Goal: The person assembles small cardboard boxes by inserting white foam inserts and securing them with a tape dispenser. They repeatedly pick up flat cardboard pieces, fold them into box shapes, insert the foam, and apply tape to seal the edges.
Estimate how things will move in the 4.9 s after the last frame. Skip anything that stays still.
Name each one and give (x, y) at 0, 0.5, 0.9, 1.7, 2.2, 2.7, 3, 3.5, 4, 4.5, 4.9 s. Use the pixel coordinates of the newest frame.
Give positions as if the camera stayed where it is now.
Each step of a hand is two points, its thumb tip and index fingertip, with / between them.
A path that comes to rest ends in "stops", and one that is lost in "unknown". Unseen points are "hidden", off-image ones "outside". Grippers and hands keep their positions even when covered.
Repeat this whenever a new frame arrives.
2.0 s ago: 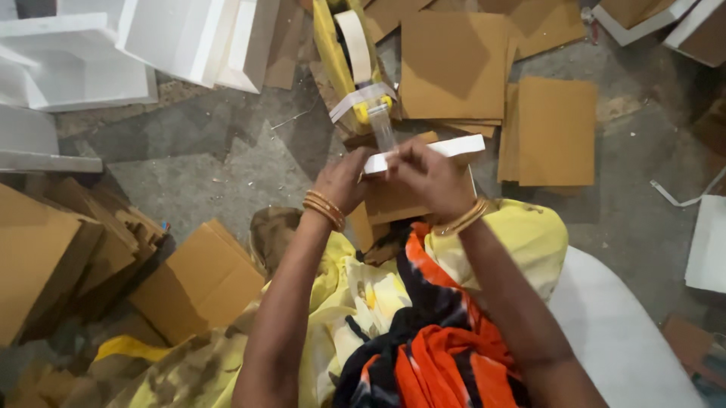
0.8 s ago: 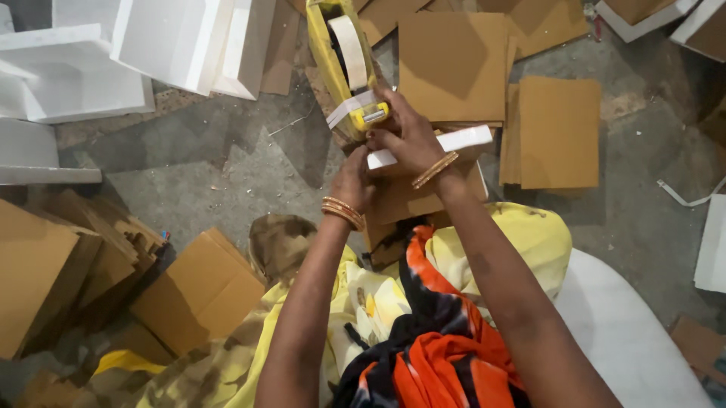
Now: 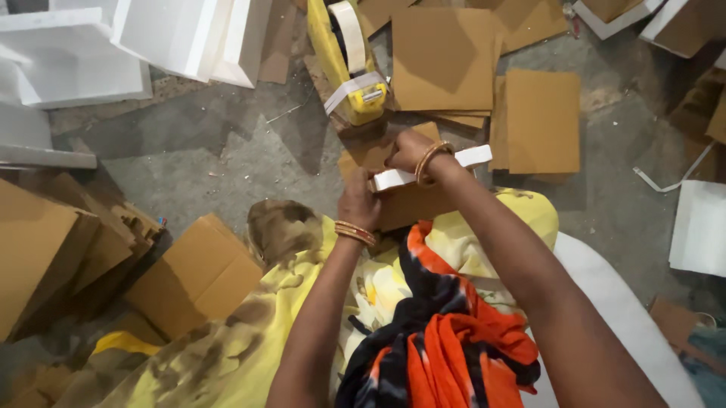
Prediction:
white foam corner piece lined with cardboard: (427, 184) (428, 187) (430, 186) (416, 147) (354, 177) (356, 183) (351, 181) (352, 171) (352, 175) (352, 174) (361, 184)
left hand: (379, 189)/(373, 172) (385, 196)/(374, 176) (400, 194)/(382, 155) (396, 168)/(371, 131) (395, 162)/(394, 136) (374, 168)/(382, 146) (370, 162)/(366, 139) (367, 158)/(367, 140) (358, 160)/(367, 137) (362, 152)/(367, 140) (380, 191)/(388, 169)
right hand: (385, 165)/(384, 148) (387, 145)/(394, 131) (431, 189)/(418, 163) (442, 163)/(465, 138) (420, 180)/(445, 154) (370, 72)/(372, 83) (387, 122)/(387, 122) (393, 164)/(391, 157) (415, 155)/(410, 114) (384, 121)/(385, 71) (399, 172)/(396, 127)

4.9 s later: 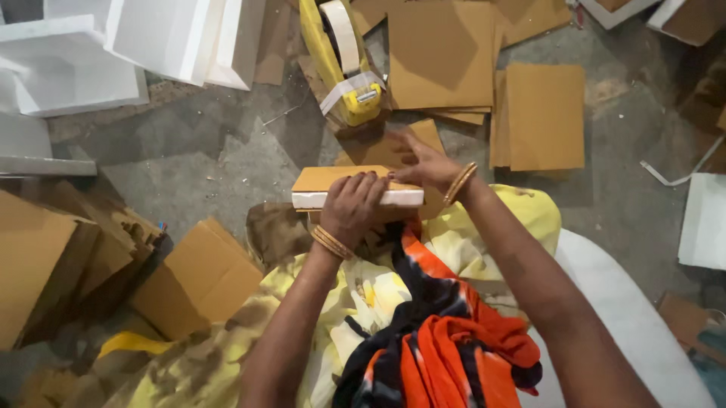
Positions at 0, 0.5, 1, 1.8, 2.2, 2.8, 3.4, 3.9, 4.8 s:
white foam corner piece lined with cardboard: (357, 190) (359, 195) (406, 178) (412, 173) (419, 152) (420, 150) (424, 169) (426, 192) (426, 191)
left hand: (376, 198)/(383, 176) (380, 196)/(384, 179) (368, 183)/(364, 160) (367, 178)/(368, 152) (369, 164)/(367, 137) (379, 166)/(368, 144) (364, 181)/(368, 156) (378, 204)/(373, 181) (402, 198)/(382, 161)
right hand: (395, 177)/(392, 132) (402, 181)/(406, 154) (454, 166)/(443, 140) (375, 118)/(382, 117) (384, 172)/(380, 168) (400, 155)/(408, 147) (380, 145)/(383, 84) (385, 174)/(377, 157) (438, 189)/(427, 162)

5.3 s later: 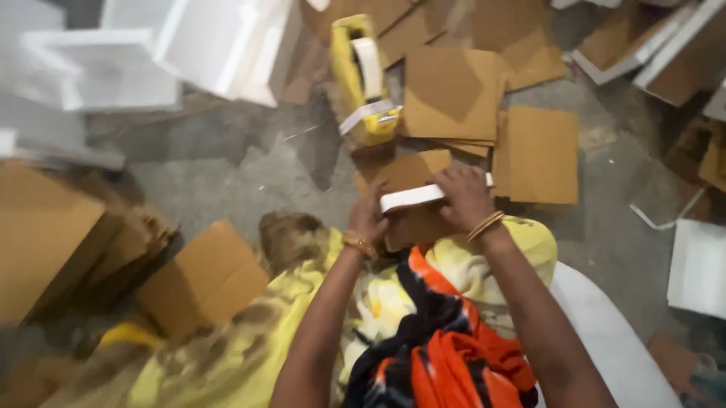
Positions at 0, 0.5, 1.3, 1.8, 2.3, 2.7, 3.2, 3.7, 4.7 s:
white foam corner piece lined with cardboard: (429, 205) (325, 166) hidden hidden hidden hidden hidden hidden hidden
white L-shaped foam piece: (208, 40) (208, 40) (208, 40) (202, 33) (159, 51) (432, 173) (388, 213) (382, 220) (431, 187)
brown cardboard sheet: (406, 173) (406, 173) (406, 173) (406, 173) (406, 173) (406, 173) (406, 173) (406, 173) (341, 146)
left hand: (393, 210)/(387, 173) (380, 220)/(366, 194) (283, 125)/(257, 105) (208, 98)/(198, 77) (150, 111)/(103, 85) (349, 218)/(369, 202) (305, 229)/(316, 202) (313, 212)/(298, 199) (284, 152)/(283, 119)
right hand: (447, 201)/(434, 176) (352, 160)/(333, 139) (461, 180)/(466, 162) (470, 180)/(474, 169) (419, 202)/(427, 179) (484, 167)/(464, 159) (412, 214)/(422, 191) (409, 224)/(408, 200) (456, 196)/(463, 176)

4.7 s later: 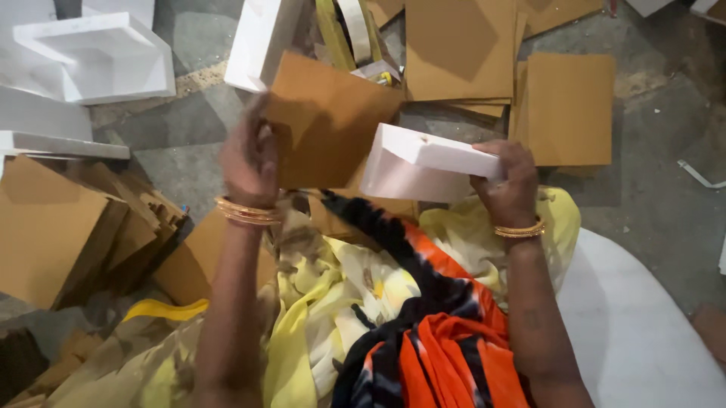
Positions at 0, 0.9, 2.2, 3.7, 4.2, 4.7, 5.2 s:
white L-shaped foam piece: (429, 165) (366, 188) (369, 169) (366, 159) (375, 158) (376, 157) (372, 164)
brown cardboard sheet: (331, 125) (354, 148) (372, 131) hidden hidden hidden hidden
brown cardboard sheet: (569, 110) (569, 110) (569, 110) (569, 110) (569, 110) (568, 107) (597, 87)
left hand: (275, 136)/(269, 100) (388, 181)/(387, 144) (346, 166)/(338, 138) (353, 156)/(348, 127) (356, 156)/(352, 124) (356, 158)/(348, 132) (367, 159)/(351, 131)
right hand: (467, 171)/(474, 148) (401, 172)/(404, 110) (398, 142)/(406, 106) (503, 340)/(483, 330) (605, 244)/(608, 229) (526, 128)/(562, 110) (577, 137)/(588, 100)

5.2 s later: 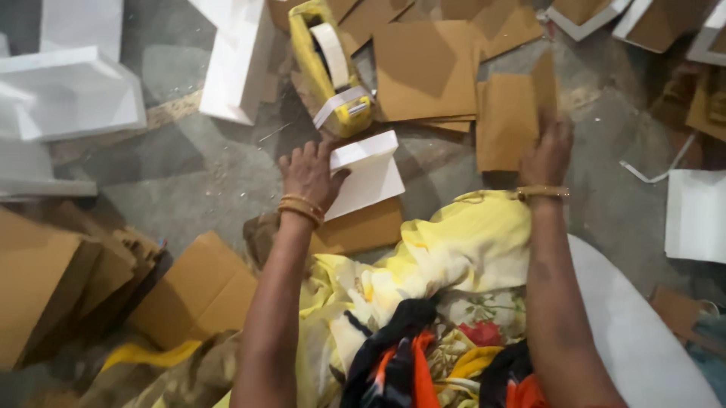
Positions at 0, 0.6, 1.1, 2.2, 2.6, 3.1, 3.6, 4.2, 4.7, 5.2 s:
white L-shaped foam piece: (354, 176) (346, 168) (344, 162) (342, 161) (340, 165) (330, 168) stops
brown cardboard sheet: (546, 96) (352, 205) (352, 197) (347, 190) (344, 196) (340, 194) (342, 189) stops
left hand: (347, 172)/(330, 147) (344, 165)/(338, 146) (333, 175)/(327, 151) (316, 186)/(275, 143) (304, 190)/(289, 165) (338, 169)/(337, 150) (338, 168)/(335, 146) (343, 170)/(334, 147) (342, 170)/(334, 147) (333, 171)/(333, 145)
right hand: (534, 141)/(540, 108) (373, 221)/(351, 198) (374, 205)/(362, 185) (376, 167)/(387, 135) (377, 169)/(385, 134) (392, 159)/(377, 134) (360, 120)/(363, 123) (379, 176)/(378, 169) (383, 174)/(384, 166) (388, 154)/(391, 129)

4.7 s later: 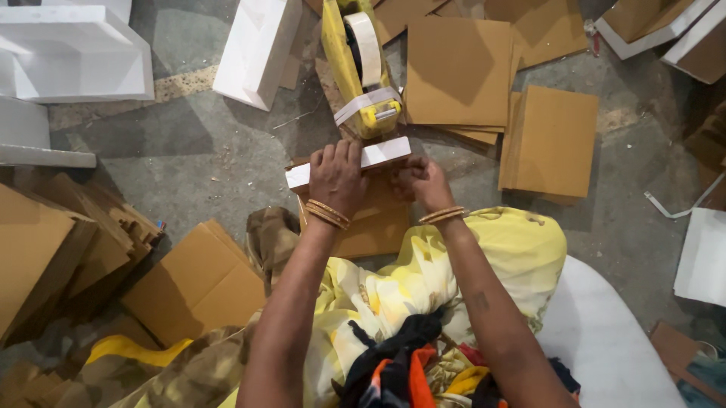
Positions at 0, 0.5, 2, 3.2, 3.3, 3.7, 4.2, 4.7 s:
white L-shaped foam piece: (348, 164) (348, 167) (350, 168) (352, 170) (354, 168) (352, 168) (352, 172) (355, 181)
brown cardboard sheet: (365, 193) (367, 194) (366, 196) (368, 198) (367, 196) (369, 196) (370, 199) (365, 215)
left hand: (363, 171)/(358, 146) (353, 171)/(357, 144) (360, 167)/(360, 146) (360, 169)/(364, 147) (360, 168)/(363, 147) (361, 170)/(364, 147) (360, 172)/(363, 150) (364, 178)/(370, 158)
right hand: (402, 176)/(404, 168) (412, 158)/(419, 131) (416, 167)/(411, 169) (403, 173)/(412, 161) (401, 178)/(413, 152) (402, 171)/(403, 146) (399, 145)/(415, 97) (392, 157)/(397, 111)

